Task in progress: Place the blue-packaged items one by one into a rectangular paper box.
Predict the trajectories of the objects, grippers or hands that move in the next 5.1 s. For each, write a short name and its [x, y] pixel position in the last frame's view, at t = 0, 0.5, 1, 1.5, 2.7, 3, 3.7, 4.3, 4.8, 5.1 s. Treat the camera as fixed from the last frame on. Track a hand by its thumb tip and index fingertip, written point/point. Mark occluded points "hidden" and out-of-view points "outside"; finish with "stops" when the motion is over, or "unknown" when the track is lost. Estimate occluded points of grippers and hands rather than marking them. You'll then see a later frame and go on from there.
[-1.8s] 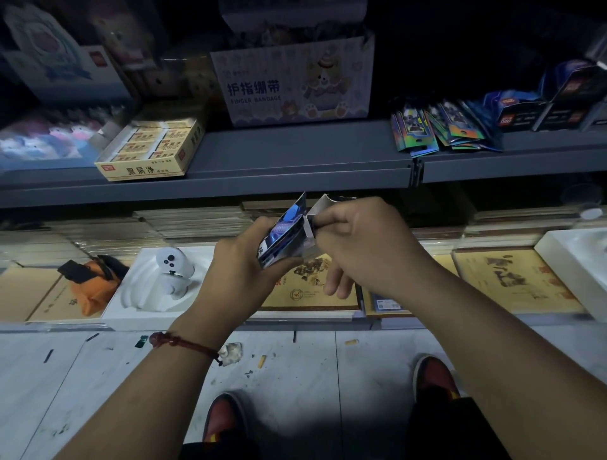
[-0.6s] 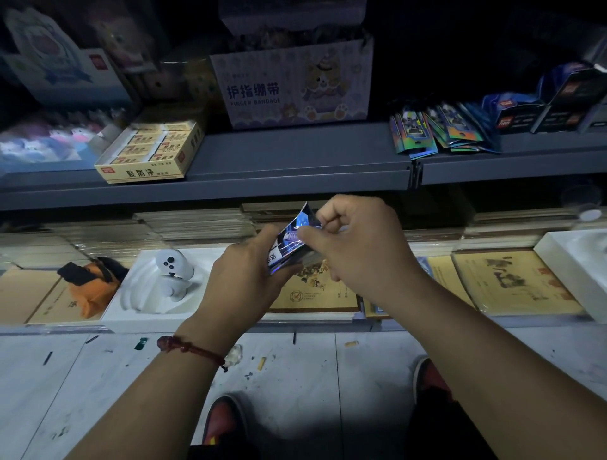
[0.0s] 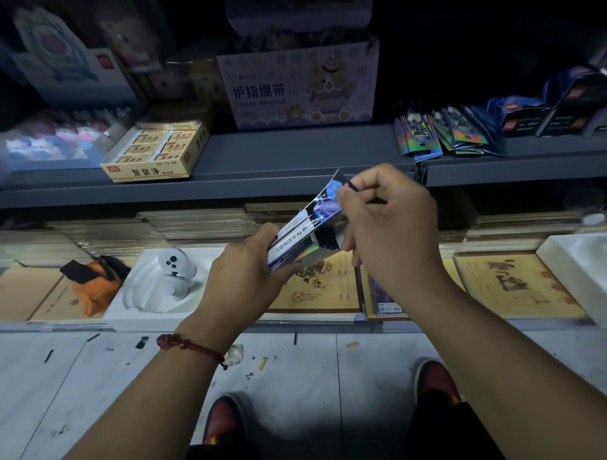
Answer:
rectangular paper box: [321, 242] [315, 243] [303, 229] [301, 227] [305, 225] [307, 231] [313, 229] [316, 238] [318, 240] [312, 233]
blue pen refill packet: [308, 223] [321, 204] [388, 162] [376, 162] [359, 181] [355, 183] [336, 213] hidden hidden hidden
blue pen refill packet: hidden hidden [271, 217] [270, 215] [270, 215] [280, 217] [288, 222] [296, 227] [301, 227] [295, 221]
left hand: [303, 262]/[286, 238] [302, 259]/[287, 236] [293, 250]/[278, 231] [295, 247]/[276, 229] [300, 243]/[285, 216] [316, 256]/[294, 227] [309, 256]/[290, 229] [307, 262]/[290, 232] [310, 258]/[295, 230] [305, 253]/[291, 226]
right hand: [346, 188]/[347, 200] [341, 191]/[337, 201] [411, 153]/[406, 162] [391, 157]/[394, 172] [352, 193]/[349, 192] [347, 195]/[346, 197] [332, 215]/[332, 218] [344, 235]/[323, 239] [337, 247]/[309, 234] [343, 227]/[328, 216]

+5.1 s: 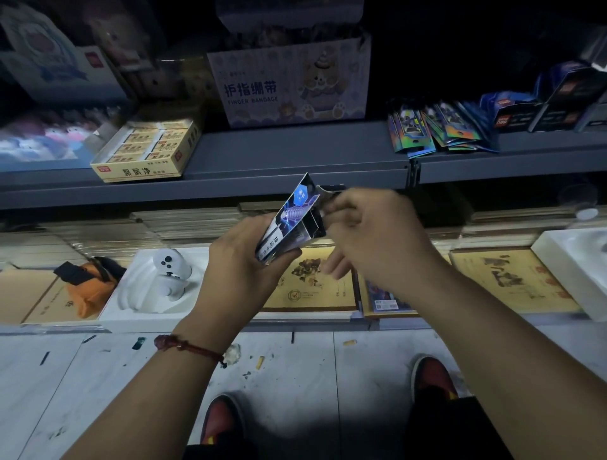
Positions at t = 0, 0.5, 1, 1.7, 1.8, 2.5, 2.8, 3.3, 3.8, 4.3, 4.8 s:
rectangular paper box: [305, 231] [299, 234] [306, 238] [276, 230] [279, 230] [287, 225] [287, 223] [292, 220] [296, 221] [304, 229] [312, 235]
blue pen refill packet: [288, 219] [280, 220] [307, 211] [386, 162] [385, 160] [387, 159] [381, 161] [362, 169] [342, 193] [332, 217] [325, 227]
blue pen refill packet: hidden hidden hidden [245, 230] [248, 228] [255, 225] [255, 225] [258, 225] [261, 227] [274, 234] [283, 239]
left hand: [298, 252]/[284, 225] [298, 253]/[276, 232] [304, 259]/[281, 234] [282, 247]/[265, 222] [285, 248]/[268, 221] [289, 250]/[270, 218] [290, 251]/[270, 217] [294, 248]/[271, 218] [292, 251]/[270, 220] [299, 257]/[283, 223] [305, 262]/[291, 227]
right hand: [336, 225]/[321, 214] [303, 209]/[311, 224] [342, 171]/[351, 187] [389, 150]/[390, 177] [381, 150]/[382, 181] [383, 150]/[385, 188] [373, 154]/[375, 194] [350, 167]/[371, 209] [347, 187]/[358, 207] [327, 217]/[327, 226] [328, 241]/[309, 243]

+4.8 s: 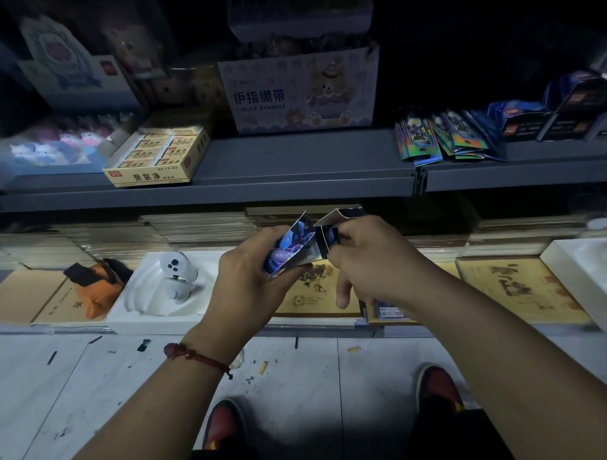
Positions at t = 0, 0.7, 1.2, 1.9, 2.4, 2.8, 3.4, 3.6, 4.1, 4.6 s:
rectangular paper box: [318, 242] [321, 240] [314, 231] [311, 233] [313, 235] [303, 229] [304, 233] [313, 218] [315, 215] [296, 224]
blue pen refill packet: [289, 246] [291, 241] [282, 237] [283, 238] [287, 240] [277, 233] [282, 240] [296, 242] [301, 240] [302, 219]
left hand: [310, 268]/[297, 234] [306, 259]/[298, 229] [301, 254]/[287, 230] [302, 253]/[289, 231] [307, 255]/[294, 228] [311, 257]/[286, 224] [310, 260]/[289, 230] [312, 262]/[293, 237] [316, 259]/[297, 231] [308, 253]/[286, 226]
right hand: [334, 248]/[315, 250] [328, 261]/[314, 252] [335, 251]/[321, 225] [315, 253]/[298, 232] [317, 255]/[298, 238] [347, 218]/[327, 209] [300, 223]/[312, 236] [288, 235]/[318, 233] [316, 220]/[312, 227] [295, 223]/[309, 232]

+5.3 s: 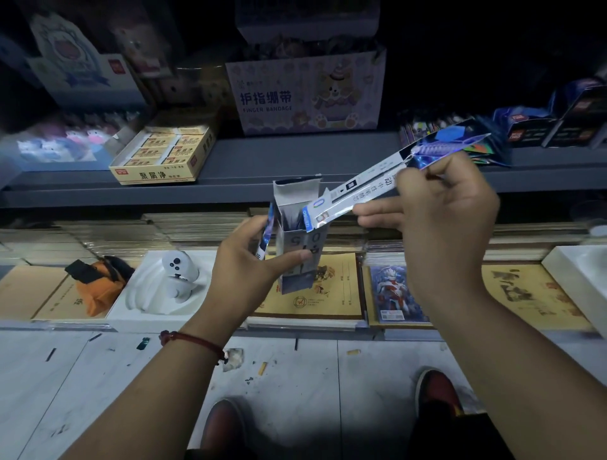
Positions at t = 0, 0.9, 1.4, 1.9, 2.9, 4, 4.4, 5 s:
rectangular paper box: [300, 235] [319, 265] [326, 258] [320, 246] [311, 240] [309, 235] [310, 227] [318, 229]
blue pen refill packet: [391, 177] [389, 167] [392, 172] [374, 185] [397, 172] [362, 179] [351, 199] [345, 217]
blue pen refill packet: [266, 232] [305, 256] [293, 262] [287, 260] [283, 252] [283, 253] [289, 256] [300, 264]
left hand: [308, 253]/[294, 223] [331, 283]/[313, 190] [332, 283]/[301, 233] [327, 276]/[301, 233] [313, 268]/[291, 226] [310, 263]/[290, 221] [302, 265]/[295, 225] [304, 270]/[305, 230]
right hand: [406, 180]/[407, 191] [381, 193]/[381, 190] [394, 186]/[407, 191] [375, 206]/[371, 205] [379, 178]/[379, 200] [332, 205]/[341, 227] [351, 193]/[358, 215] [332, 218]/[336, 231]

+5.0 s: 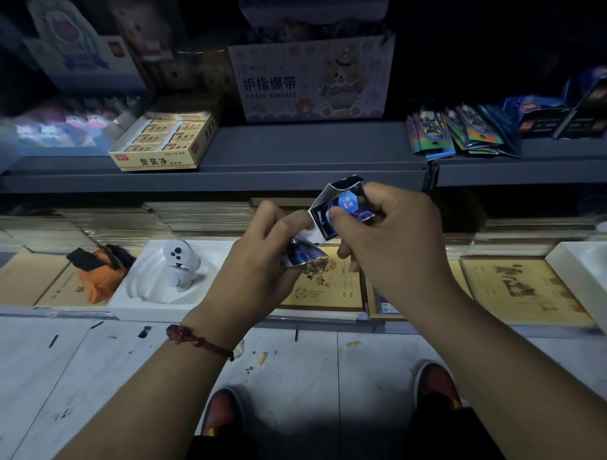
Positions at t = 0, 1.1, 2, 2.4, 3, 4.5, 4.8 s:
rectangular paper box: [321, 218] [306, 234] [299, 236] [301, 231] [292, 212] [299, 244] [297, 247]
blue pen refill packet: [349, 206] [327, 230] hidden hidden hidden hidden hidden
blue pen refill packet: [302, 253] [302, 264] [302, 247] [306, 247] [262, 212] [374, 171] [365, 179]
left hand: [306, 260]/[307, 219] [286, 267]/[312, 230] [307, 256]/[310, 220] [301, 246]/[308, 214] [300, 233]/[282, 206] [303, 257]/[292, 230] [301, 257]/[277, 196]
right hand: [336, 207]/[339, 220] [328, 248]/[301, 253] [329, 247]/[291, 250] [315, 274]/[283, 251] [329, 230]/[314, 217] [410, 155]/[414, 158] [404, 159]/[413, 170]

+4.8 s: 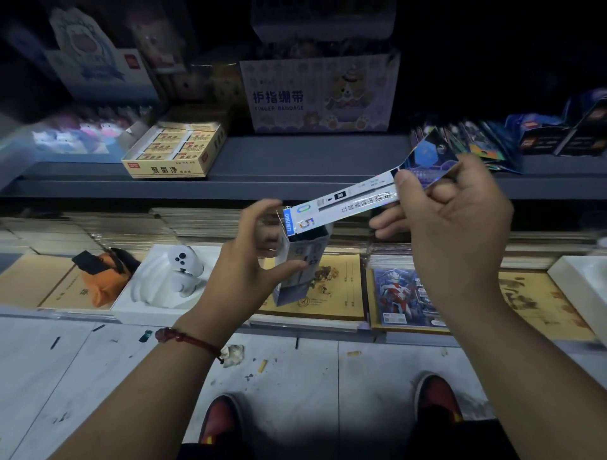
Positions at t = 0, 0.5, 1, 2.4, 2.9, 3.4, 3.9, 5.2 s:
rectangular paper box: [302, 256] [300, 245] [304, 247] [292, 244] [293, 243] [295, 245] [297, 249] [300, 257]
blue pen refill packet: [370, 193] [372, 193] [365, 196] [329, 209] [331, 221] [318, 231] [348, 226] [332, 242]
left hand: [305, 266]/[283, 207] [302, 263]/[277, 233] [308, 261]/[274, 233] [298, 256]/[267, 229] [308, 264]/[289, 238] [313, 267]/[293, 228] [308, 266]/[308, 222] [306, 270]/[316, 232]
right hand: [408, 174]/[417, 185] [409, 173]/[417, 178] [402, 174]/[414, 172] [366, 198]/[371, 197] [354, 204]/[361, 209] [316, 233]/[324, 231] [329, 230]/[330, 231] [332, 253]/[316, 247]

